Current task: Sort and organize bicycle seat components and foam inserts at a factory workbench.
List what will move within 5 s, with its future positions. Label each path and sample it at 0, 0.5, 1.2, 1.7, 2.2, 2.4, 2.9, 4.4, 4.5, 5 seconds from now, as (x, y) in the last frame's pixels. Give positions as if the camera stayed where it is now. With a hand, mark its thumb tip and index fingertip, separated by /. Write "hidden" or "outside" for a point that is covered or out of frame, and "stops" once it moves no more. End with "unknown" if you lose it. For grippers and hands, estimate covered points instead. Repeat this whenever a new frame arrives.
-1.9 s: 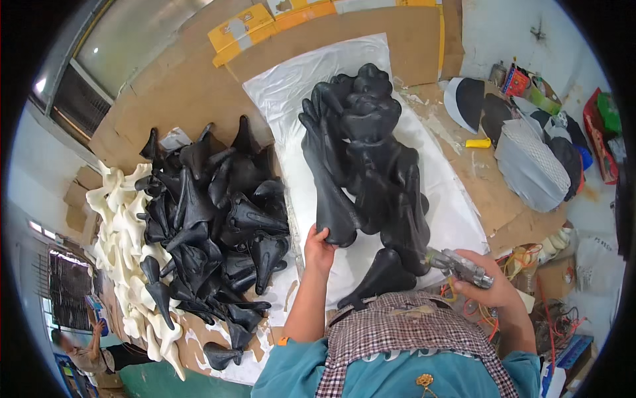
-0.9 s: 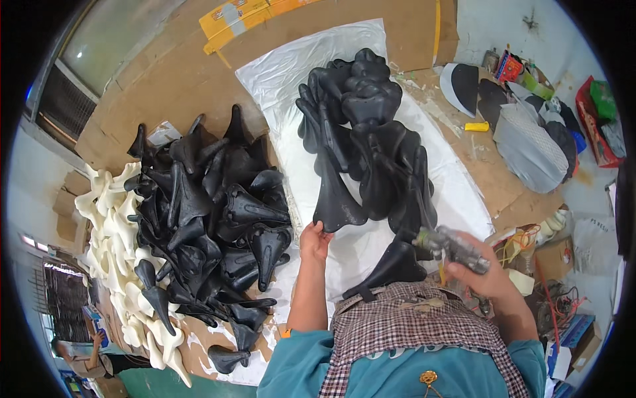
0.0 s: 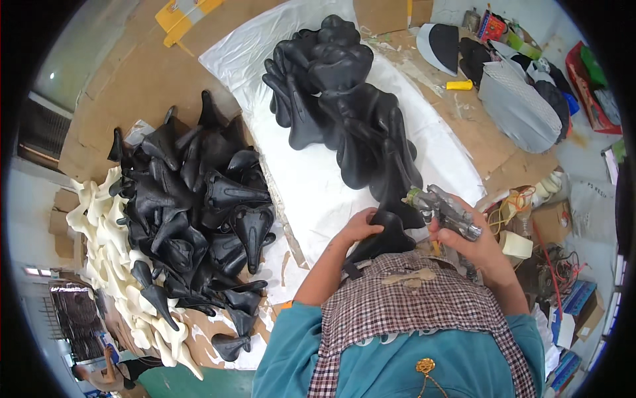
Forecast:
metal spray gun: (444, 211) (456, 231) (493, 239) (491, 308) (499, 316) (495, 310) (494, 299) (527, 225) (537, 211) (543, 208)
black bicycle seat shell: (384, 239) (282, 146) (189, 163) (199, 176) stops
black bicycle seat shell: hidden hidden (362, 159) (362, 159) (366, 161) (379, 187) (370, 179) hidden hidden hidden
left hand: (382, 228)/(380, 213) (260, 148)/(255, 143) (223, 183)/(228, 173) (357, 190)/(359, 177) (384, 194)/(385, 182) (367, 198)/(369, 188) (340, 172)/(349, 157) (278, 171)/(276, 166) (335, 156)/(331, 151) (381, 122)/(376, 125)
right hand: (441, 234)/(437, 198) (459, 257)/(448, 215) (488, 264)/(488, 222) (482, 325)/(491, 291) (486, 332)/(500, 297) (483, 326)/(492, 295) (482, 314)/(490, 285) (520, 244)/(521, 213) (529, 231)/(529, 198) (537, 224)/(535, 201)

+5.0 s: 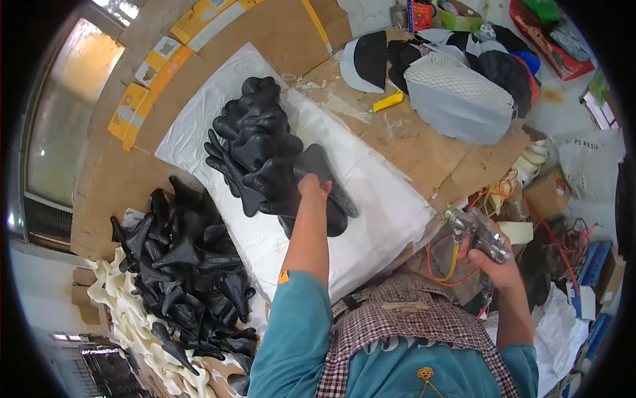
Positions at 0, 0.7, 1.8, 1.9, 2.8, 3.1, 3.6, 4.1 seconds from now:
metal spray gun: (480, 233) (450, 240) (390, 293) (393, 303) (355, 320) (374, 316) (354, 311) (363, 322)
black bicycle seat shell: (322, 174) (134, 271) hidden hidden hidden hidden hidden hidden
black bicycle seat shell: (330, 219) (330, 219) (231, 244) (252, 233) hidden hidden hidden hidden
black bicycle seat shell: hidden hidden hidden hidden (209, 245) (263, 222) (144, 239) hidden
left hand: (313, 173)/(312, 175) (213, 250)/(215, 246) (215, 254)/(215, 241) (235, 242)/(238, 224) (201, 261)/(196, 244) (244, 225)/(245, 208) (137, 259)/(139, 254) (284, 207)/(280, 199)
right hand: (469, 257)/(469, 226) (449, 260)/(442, 226) (381, 319)/(390, 270) (382, 321)/(391, 281) (339, 339)/(354, 293) (356, 332)/(370, 301) (341, 330)/(354, 294) (350, 341)/(361, 302)

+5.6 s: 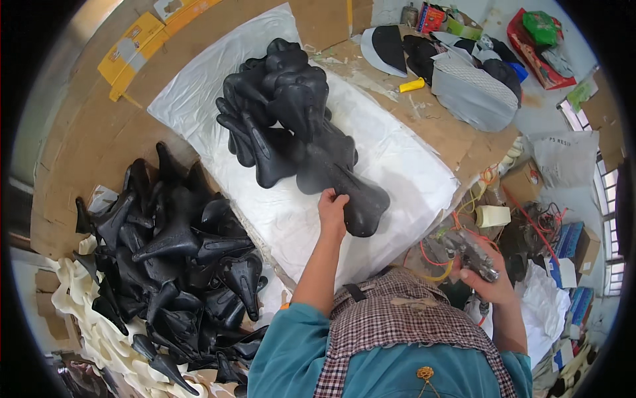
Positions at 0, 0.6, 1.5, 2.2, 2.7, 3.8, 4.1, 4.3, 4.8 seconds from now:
metal spray gun: (469, 252) (500, 231) (436, 220) (416, 222) (419, 242) (431, 250) (415, 247) (409, 245) (417, 246)
left hand: (345, 199)/(341, 191) (243, 173)/(244, 168) (220, 120)/(212, 110) (256, 193)/(250, 186) (293, 223)/(284, 207) (283, 248)/(269, 240) (344, 225)/(329, 233) (344, 228)/(331, 238) (328, 242)/(326, 247)
right hand: (462, 274)/(465, 235) (490, 251)/(496, 207) (432, 240)/(431, 209) (419, 248)/(409, 210) (418, 268)/(413, 230) (427, 274)/(426, 239) (414, 269)/(412, 234) (408, 270)/(405, 234) (416, 270)/(413, 234)

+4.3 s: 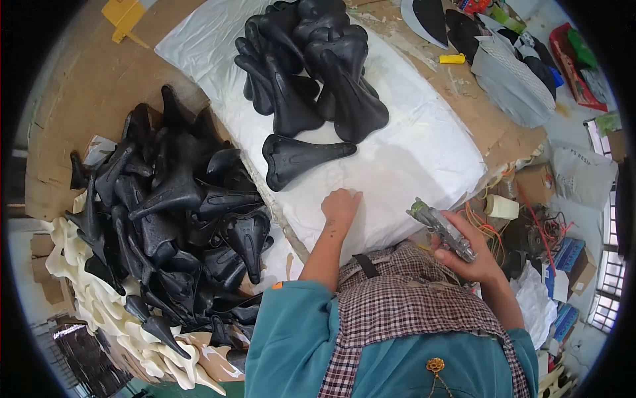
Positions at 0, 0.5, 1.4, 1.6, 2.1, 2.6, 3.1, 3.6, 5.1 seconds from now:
metal spray gun: (442, 229) (448, 231) (450, 227) (457, 237) (485, 226) (494, 209) (467, 194) (467, 196) (487, 196)
black bicycle seat shell: (296, 158) (296, 158) (295, 151) (289, 146) (321, 164) (326, 115) (321, 104) (183, 181) hidden
black bicycle seat shell: hidden hidden hidden hidden hidden hidden hidden (244, 121) (312, 150)
left hand: (361, 194)/(345, 202) (342, 207)/(339, 211) (284, 178)/(282, 166) (277, 161)/(275, 149) (300, 176)/(307, 166) (315, 128)/(318, 116) (315, 142)/(309, 130) (174, 214)/(176, 214) (289, 171)/(294, 157)
right hand: (438, 255)/(439, 215) (444, 256)/(445, 216) (448, 252)/(447, 212) (456, 259)/(451, 219) (482, 252)/(480, 210) (489, 229)/(494, 193) (465, 215)/(459, 179) (465, 217)/(463, 182) (487, 225)/(485, 174)

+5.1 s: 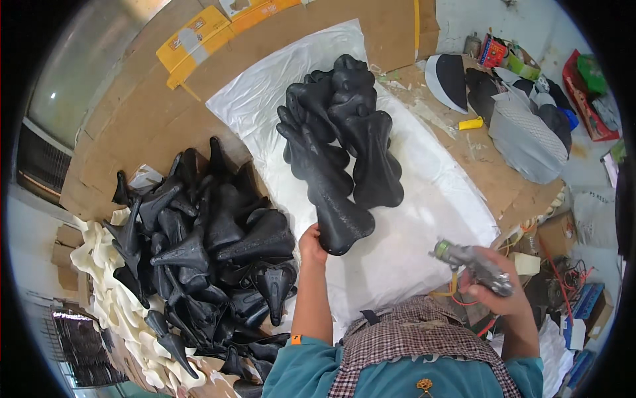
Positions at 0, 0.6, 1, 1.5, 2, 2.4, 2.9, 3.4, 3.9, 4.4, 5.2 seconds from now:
metal spray gun: (475, 266) (459, 257) (514, 251) (475, 268) (475, 268) (495, 249) (489, 246) (482, 251) (482, 239) (483, 235) (471, 226)
black bicycle seat shell: (338, 217) (297, 193) (323, 171) (322, 174) (377, 173) (292, 263) (275, 272) stops
black bicycle seat shell: hidden hidden hidden hidden hidden (375, 138) (375, 138) (373, 138) (347, 140) (371, 159) (367, 140)
left hand: (318, 233)/(323, 221) (282, 206)/(286, 196) (318, 177)/(313, 170) (316, 190)/(306, 172) (375, 175)/(367, 159) (281, 285)/(277, 263) (248, 245)/(239, 241) (343, 150)/(342, 142) (314, 159)/(313, 149) (352, 174)/(345, 164) (342, 140)/(342, 131)
right hand: (472, 290)/(475, 246) (453, 280)/(454, 245) (502, 274)/(511, 236) (469, 288)/(473, 258) (469, 288)/(473, 257) (484, 270)/(488, 238) (482, 264)/(484, 237) (479, 267)/(478, 244) (479, 252)/(478, 227) (481, 251)/(480, 222) (466, 242)/(467, 216)

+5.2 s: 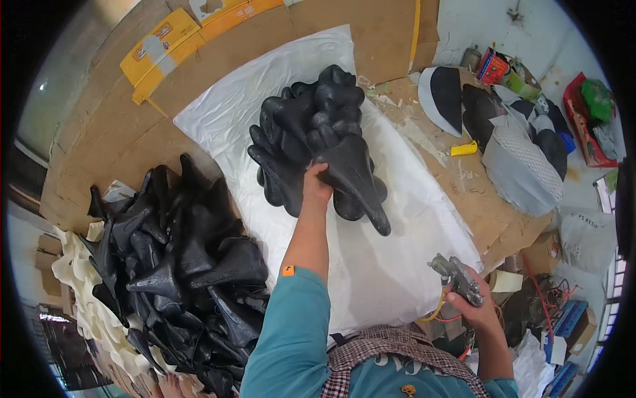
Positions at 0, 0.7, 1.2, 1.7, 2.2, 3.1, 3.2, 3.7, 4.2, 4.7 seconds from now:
metal spray gun: (457, 279) (431, 284) (426, 276) (446, 273) (458, 267) (470, 248) (484, 235) (455, 261) (432, 267) (422, 265)
black bicycle seat shell: (352, 174) (208, 322) (220, 356) hidden hidden hidden hidden hidden hidden hidden
black bicycle seat shell: (286, 181) (286, 181) (286, 181) (286, 181) (293, 180) (320, 208) (307, 222) (344, 147) (236, 255) hidden
left hand: (324, 164)/(324, 153) (202, 313)/(195, 304) (170, 351)/(160, 359) (261, 206)/(258, 201) (290, 185)/(289, 177) (304, 216)/(302, 207) (286, 231)/(286, 220) (330, 150)/(327, 144) (233, 253)/(229, 249) (166, 321)/(162, 322)
right hand: (450, 297)/(454, 266) (427, 303)/(422, 269) (421, 297)/(422, 259) (443, 291)/(444, 259) (454, 287)/(457, 254) (462, 270)/(466, 238) (476, 256)/(481, 219) (447, 278)/(450, 252) (429, 283)/(427, 258) (419, 285)/(416, 252)

